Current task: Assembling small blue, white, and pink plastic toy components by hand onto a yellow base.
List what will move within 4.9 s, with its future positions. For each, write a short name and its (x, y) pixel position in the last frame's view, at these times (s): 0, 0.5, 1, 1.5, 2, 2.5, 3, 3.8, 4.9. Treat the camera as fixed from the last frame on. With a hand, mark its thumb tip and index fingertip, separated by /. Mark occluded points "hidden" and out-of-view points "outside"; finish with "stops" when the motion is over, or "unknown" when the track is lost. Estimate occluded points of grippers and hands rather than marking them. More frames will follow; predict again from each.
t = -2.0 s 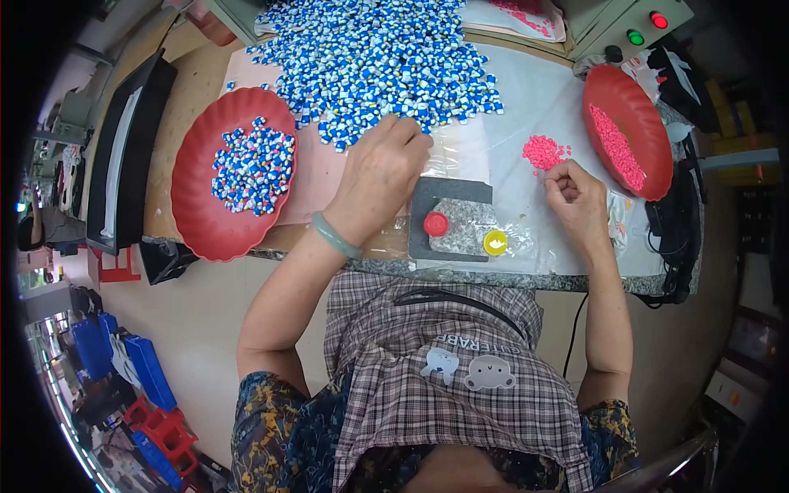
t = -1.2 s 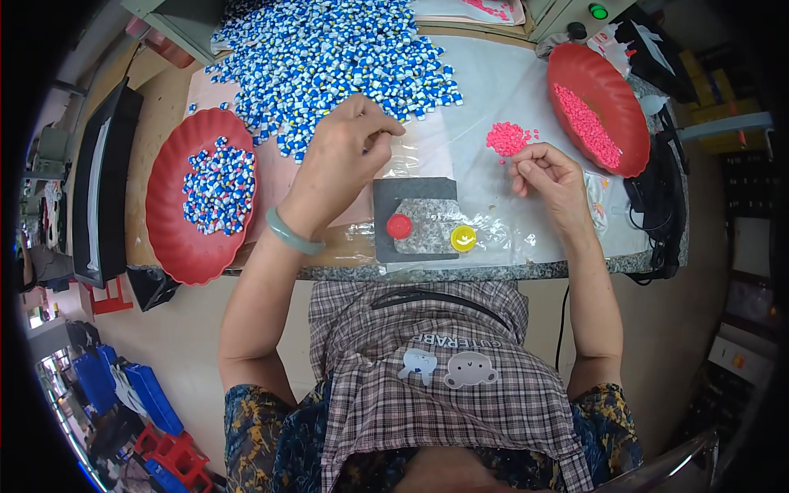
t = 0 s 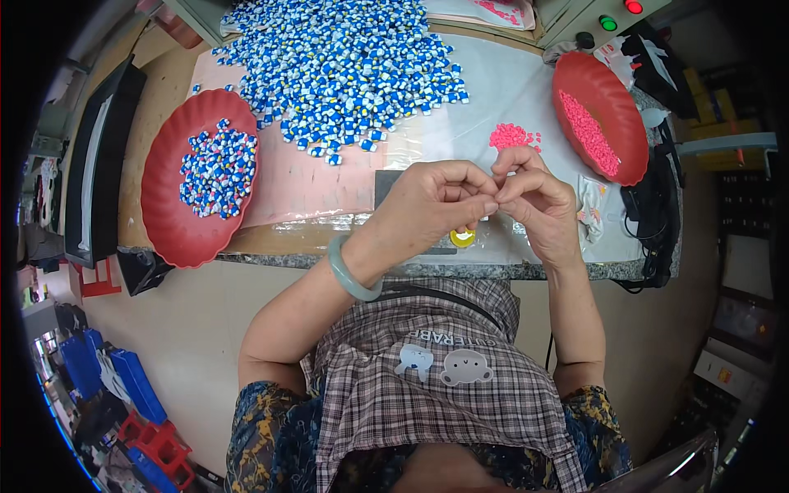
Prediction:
blue and white toy body: hidden hidden (462, 205) (456, 205) (450, 204) (443, 204) (438, 214) (451, 220) (391, 197)
tiny pink plastic piece: hidden (494, 204) (484, 209) (484, 216) (481, 223) (479, 229) (477, 227) (474, 224) hidden
left hand: (493, 204)/(497, 196) (488, 213)/(486, 207) (475, 216)/(472, 212) (476, 223)/(474, 220) (482, 219)/(477, 219) (433, 204)/(448, 195) (426, 216)/(440, 198) (444, 230)/(450, 207) (381, 201)/(395, 183)
right hand: (498, 208)/(504, 199) (497, 213)/(501, 200) (494, 212)/(497, 204) (492, 219)/(495, 211) (490, 215)/(492, 207) (491, 233)/(490, 225) (486, 239)/(484, 230) (483, 225)/(484, 220) (519, 186)/(524, 181)

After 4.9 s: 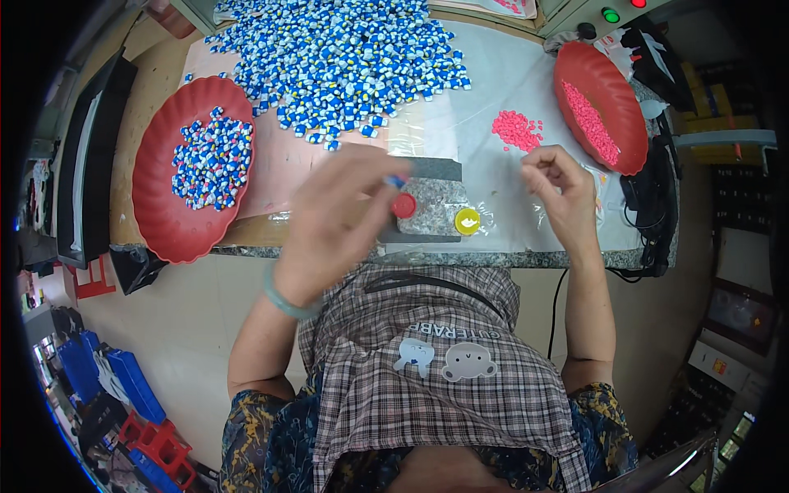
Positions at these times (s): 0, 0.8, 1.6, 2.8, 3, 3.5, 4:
blue and white toy body: hidden hidden (395, 146) (467, 187) (465, 191) (468, 192) (472, 193)
left hand: (384, 187)/(400, 167) (355, 147)/(371, 129) (393, 152)/(403, 133) (479, 195)/(480, 186) (480, 199)/(477, 193) (480, 194)/(483, 191) (471, 207)/(478, 187)
right hand: (522, 173)/(527, 167) (511, 168)/(503, 161) (508, 166)/(511, 161) (493, 199)/(500, 181) (492, 199)/(497, 187) (495, 196)/(498, 185) (502, 204)/(506, 192)

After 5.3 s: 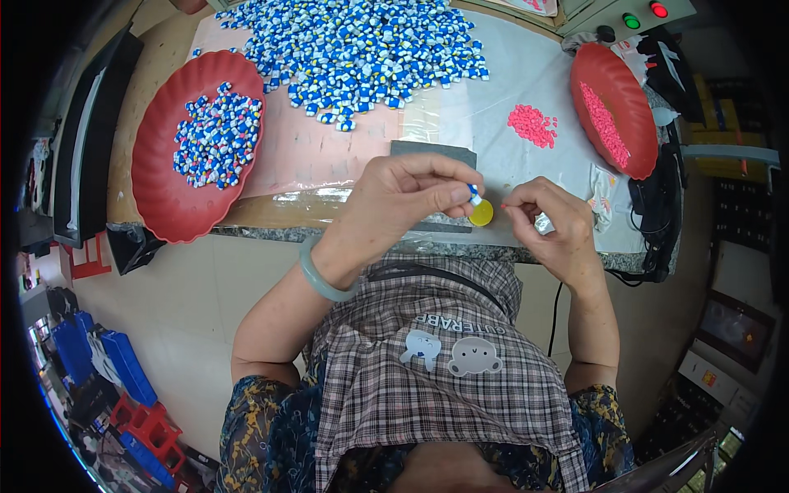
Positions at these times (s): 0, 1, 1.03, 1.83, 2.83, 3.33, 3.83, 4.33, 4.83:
blue and white toy body: (473, 194) (482, 214) (481, 214) hidden hidden hidden hidden hidden hidden
left hand: (462, 188)/(473, 179) (471, 212)/(483, 202) (470, 213)/(482, 202) (313, 115)/(323, 94) (398, 71)/(410, 58) (413, 70)/(423, 59) (442, 91)/(450, 83) (506, 186)/(503, 182) (506, 191)/(505, 188)
right hand: (515, 210)/(515, 202) (490, 211)/(499, 195) (488, 211)/(498, 195) (545, 149)/(553, 148) (537, 158)/(542, 161) (538, 160)/(543, 161) (531, 164)/(534, 164) (512, 190)/(514, 189) (512, 195)/(517, 181)

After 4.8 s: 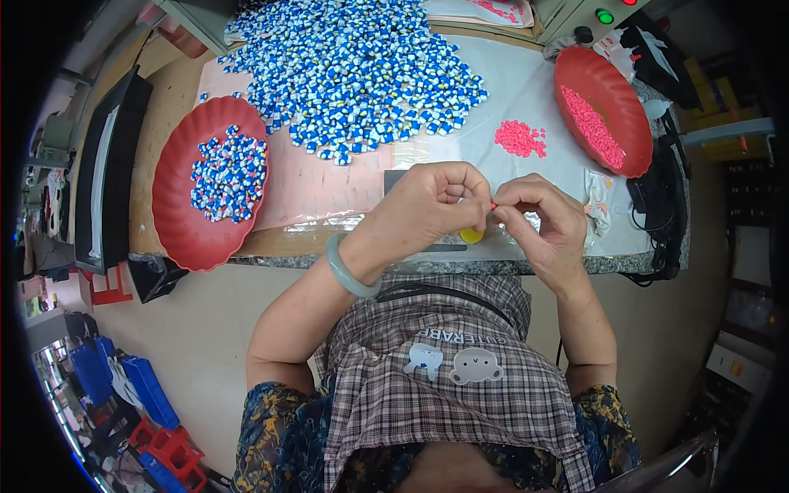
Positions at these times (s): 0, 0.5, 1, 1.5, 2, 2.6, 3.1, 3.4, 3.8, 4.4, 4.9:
blue and white toy body: (473, 197) (472, 200) (455, 201) (446, 207) (466, 216) (471, 223) (378, 183) hidden hidden hidden hidden
tiny pink plastic piece: (493, 206) (507, 203) (486, 227) (489, 225) (493, 222) (479, 223) (389, 185) hidden hidden hidden hidden
left hand: (490, 208)/(489, 204) (477, 212)/(493, 198) (448, 201)/(462, 185) (435, 203)/(450, 195) (461, 227)/(464, 206) (466, 232)/(468, 215) (370, 190)/(371, 176) (227, 152)/(223, 135) (430, 125)/(439, 113) (455, 125)/(464, 120) (468, 152)/(477, 146)
right hand: (498, 210)/(500, 196) (507, 206)/(511, 195) (495, 231)/(494, 224) (494, 231)/(494, 226) (494, 226)/(496, 217) (482, 227)/(486, 217) (500, 204)/(505, 196) (548, 161)/(551, 157) (544, 156)/(549, 155) (540, 171)/(543, 166) (546, 163)/(545, 157)

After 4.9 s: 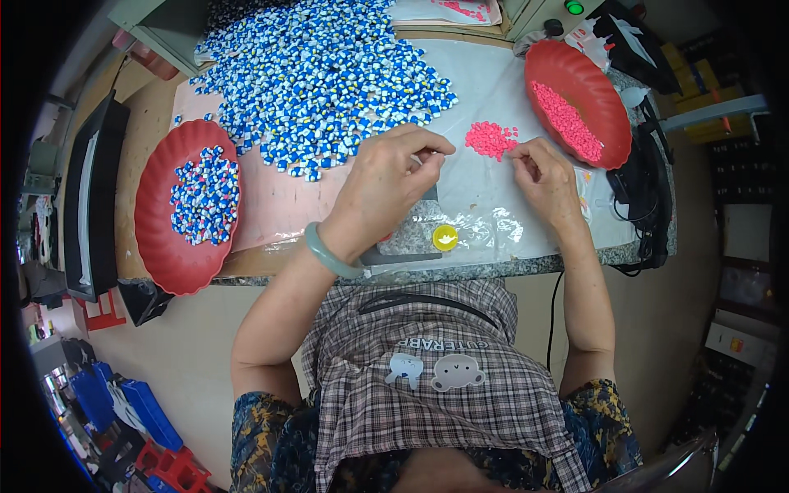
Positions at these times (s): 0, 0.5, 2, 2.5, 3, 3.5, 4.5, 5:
blue and white toy body: hidden (429, 170) (451, 210) (450, 213) (450, 217) (446, 220) (456, 240) (445, 230)
tiny pink plastic piece: hidden hidden hidden (466, 211) (484, 206) (478, 219) (465, 223) (471, 229)
left hand: (436, 159)/(446, 151) (431, 174)/(440, 164) (462, 215)/(462, 210) (460, 216)/(460, 215) (449, 213)/(465, 206) (443, 218)/(457, 207) (460, 228)/(460, 231) (437, 230)/(449, 219)
right hand: (520, 162)/(519, 156) (508, 160)/(508, 156) (474, 210)/(479, 199) (476, 214)/(475, 206) (483, 207)/(485, 198) (481, 220)/(481, 213) (473, 222)/(472, 214) (481, 230)/(478, 221)

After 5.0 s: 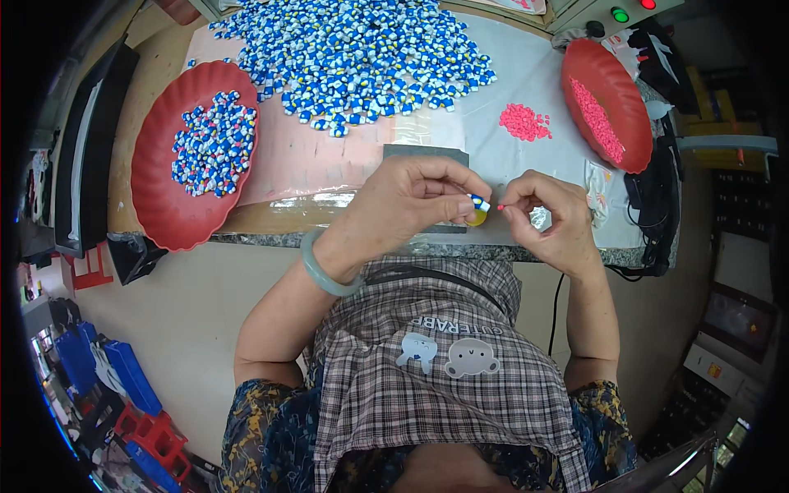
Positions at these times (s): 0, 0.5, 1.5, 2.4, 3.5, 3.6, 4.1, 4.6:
blue and white toy body: (480, 203) (462, 196) (480, 208) (481, 209) hidden hidden hidden hidden
tiny pink plastic piece: (501, 207) (488, 216) (517, 209) (488, 205) hidden hidden hidden hidden
left hand: (472, 202)/(484, 193) (451, 198)/(462, 183) (467, 214)/(474, 199) (466, 210)/(475, 199) (368, 109)/(383, 93) (396, 108)/(411, 94) (440, 109)/(451, 104) (435, 119)/(448, 108)
right hand: (511, 209)/(510, 200) (501, 219)/(498, 210) (517, 207)/(512, 204) (492, 207)/(496, 199) (536, 145)/(540, 139) (537, 145)/(541, 140) (542, 149)/(544, 139) (537, 143)/(541, 136)

